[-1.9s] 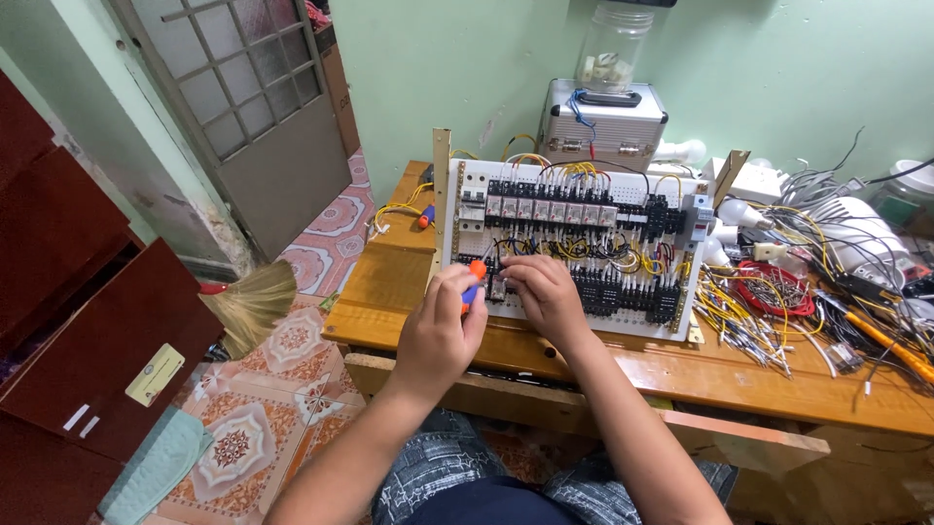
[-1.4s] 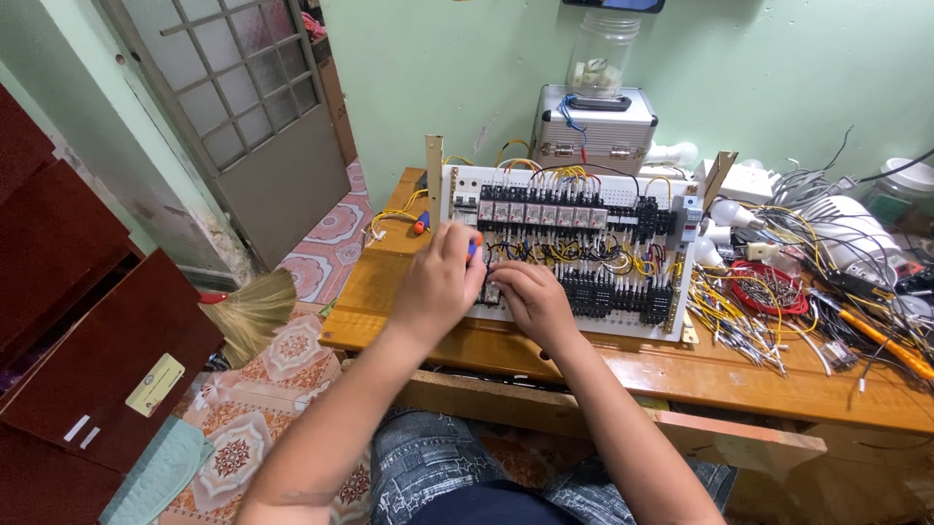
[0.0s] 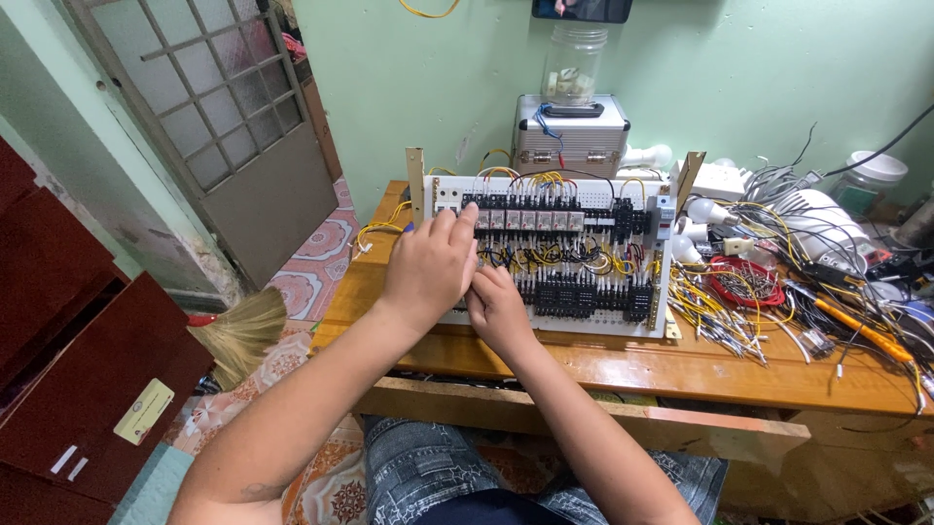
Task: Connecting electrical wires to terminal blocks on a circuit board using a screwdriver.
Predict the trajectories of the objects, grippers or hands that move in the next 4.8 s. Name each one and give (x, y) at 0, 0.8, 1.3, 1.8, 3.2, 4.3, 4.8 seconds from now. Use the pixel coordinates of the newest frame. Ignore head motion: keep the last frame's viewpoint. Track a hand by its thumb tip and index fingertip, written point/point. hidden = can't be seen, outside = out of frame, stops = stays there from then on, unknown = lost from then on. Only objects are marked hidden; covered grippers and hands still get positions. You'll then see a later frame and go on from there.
orange and blue screwdriver: hidden (465, 240) (465, 247) (415, 302) (470, 428) (500, 457) (486, 429)
short black wire with white ends: hidden hidden hidden (504, 334) (513, 426) (531, 415) (528, 410)
left hand: (475, 245)/(472, 209) (471, 241)/(463, 188) (472, 245)/(462, 207) (423, 295)/(424, 263) (511, 420)/(503, 426) (507, 417)/(522, 420) (513, 411)/(514, 414)
right hand: (468, 281)/(459, 294) (471, 281)/(462, 293) (457, 287)/(445, 285) (517, 341)/(503, 330) (523, 441)/(514, 443) (541, 406)/(551, 417) (539, 404)/(552, 414)

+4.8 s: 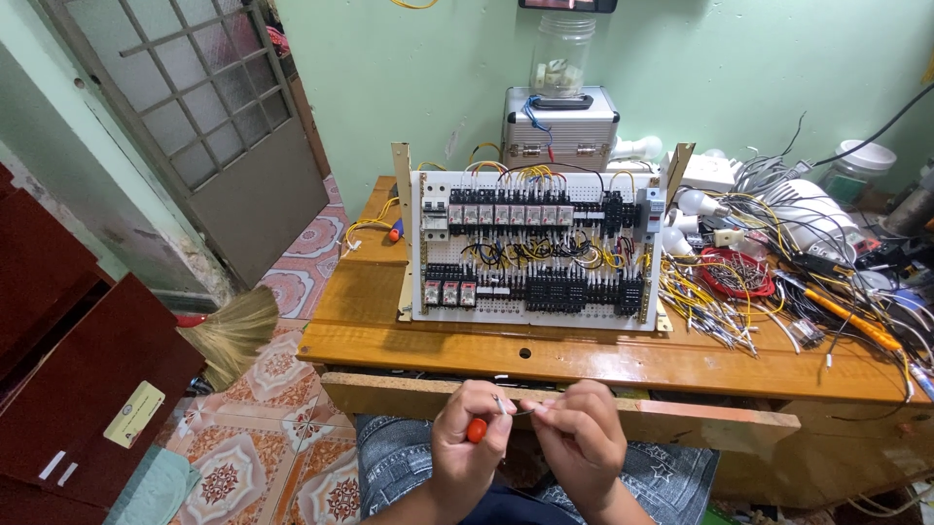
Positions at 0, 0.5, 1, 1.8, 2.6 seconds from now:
orange and blue screwdriver: (477, 433) (465, 434) (461, 435) (449, 416) (467, 424)
short black wire with white ends: (520, 413) (511, 422) (503, 426) (502, 393) (520, 396)
left hand: (504, 414)/(505, 418) (497, 422)/(497, 421) (495, 421)/(496, 417) (476, 396)/(481, 398) (489, 389)/(496, 393)
right hand: (530, 406)/(544, 417) (522, 424)/(511, 420) (516, 441)/(509, 440) (526, 398)/(526, 387) (548, 409)/(547, 400)

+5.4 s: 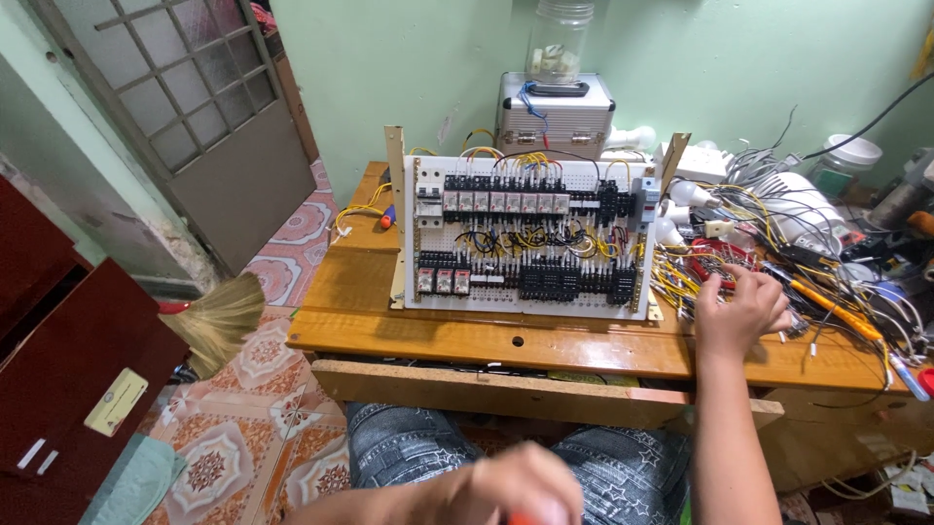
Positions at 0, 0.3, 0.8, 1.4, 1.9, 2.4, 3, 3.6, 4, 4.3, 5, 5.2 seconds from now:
orange and blue screwdriver: hidden (472, 382) (429, 275) (435, 275) (442, 278) (448, 281) (451, 290) (447, 280) stops
right hand: (722, 277)/(726, 271) (714, 292)/(729, 276) (492, 265)/(486, 252) (464, 255)/(456, 250) (463, 249)/(456, 255) (464, 252)/(458, 254) (459, 250)/(449, 252) stops

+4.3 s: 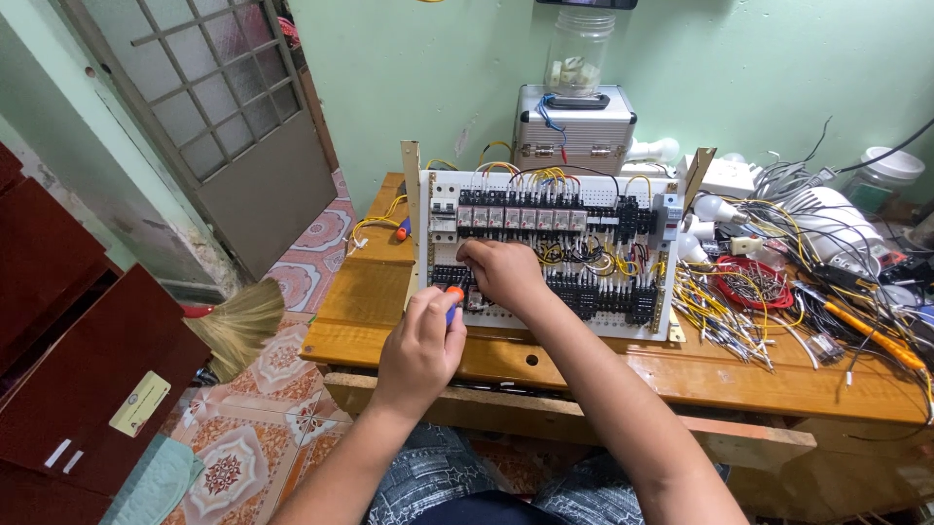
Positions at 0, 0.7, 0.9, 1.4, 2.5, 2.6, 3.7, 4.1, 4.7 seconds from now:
left hand: (456, 315)/(459, 296) (454, 315)/(459, 299) (457, 317)/(464, 304) (468, 312)/(483, 299) (470, 301)/(457, 300) (470, 300)/(456, 299) (454, 304)/(452, 307) (442, 302)/(446, 288) (468, 290)/(454, 296)

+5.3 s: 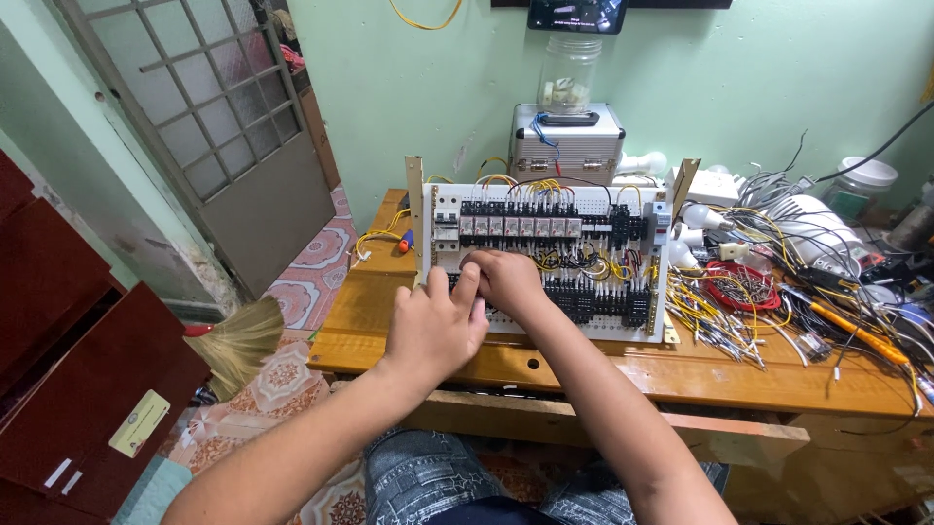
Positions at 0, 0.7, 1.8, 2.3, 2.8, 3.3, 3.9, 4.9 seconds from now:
orange and blue screwdriver: hidden hidden (461, 282) (461, 283) (441, 292) (474, 422) (478, 458) (489, 483)
black wire with white ferrules: hidden hidden hidden hidden (481, 271) (548, 456) (513, 446) (531, 421)
left hand: (472, 302)/(473, 270) (467, 290)/(454, 264) (469, 287)/(460, 257) (472, 289)/(454, 258) (448, 292)/(434, 274) (507, 417)/(505, 395) (492, 413)/(500, 427) (458, 395)/(479, 411)
right hand: (469, 269)/(468, 266) (469, 267)/(470, 265) (469, 266)/(465, 264) (468, 261)/(466, 261) (487, 265)/(480, 256) (513, 404)/(513, 407) (521, 463)/(518, 465) (585, 432)/(588, 430)

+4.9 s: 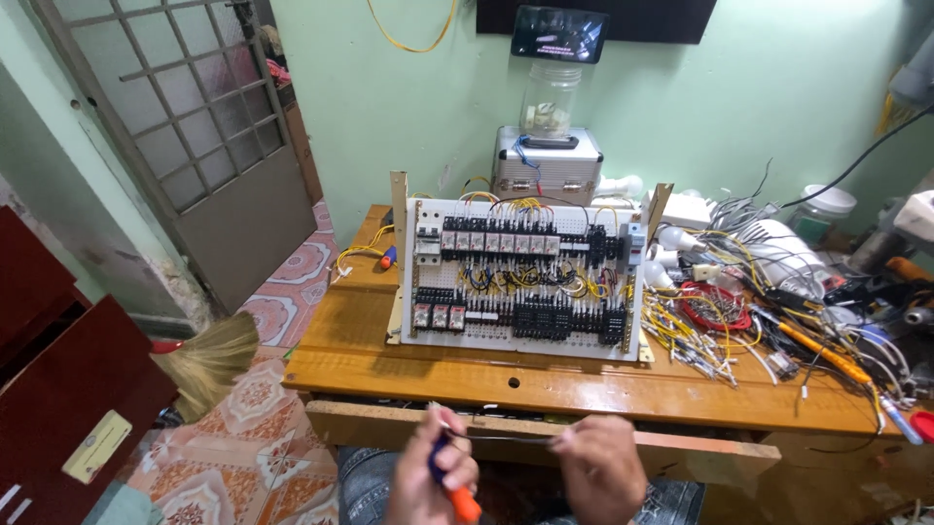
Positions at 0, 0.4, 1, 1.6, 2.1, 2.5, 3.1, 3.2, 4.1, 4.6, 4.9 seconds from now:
orange and blue screwdriver: (461, 500) (446, 482) (419, 467) (397, 419) (329, 304) (325, 288) (380, 293) (390, 302) (439, 317) hidden hidden
black wire with white ferrules: (504, 436) (489, 443) (738, 327) (713, 328) hidden hidden hidden hidden hidden hidden hidden
left hand: (431, 411)/(453, 427) (426, 397)/(438, 398) (404, 401)/(408, 397) (378, 361)/(392, 355) (312, 313)/(318, 317) (322, 291)/(330, 287) (378, 311)/(367, 299) (391, 317)/(378, 306) (438, 331)/(440, 302) (438, 333)/(453, 309) (457, 324)/(469, 311)
right hand: (555, 446)/(558, 444) (539, 489)/(535, 487) (740, 324)/(739, 327) (711, 332)/(721, 331) (703, 323)/(715, 326) (697, 323)/(715, 325) (623, 313)/(626, 299) (525, 314)/(521, 304) (459, 289)/(451, 277) stops

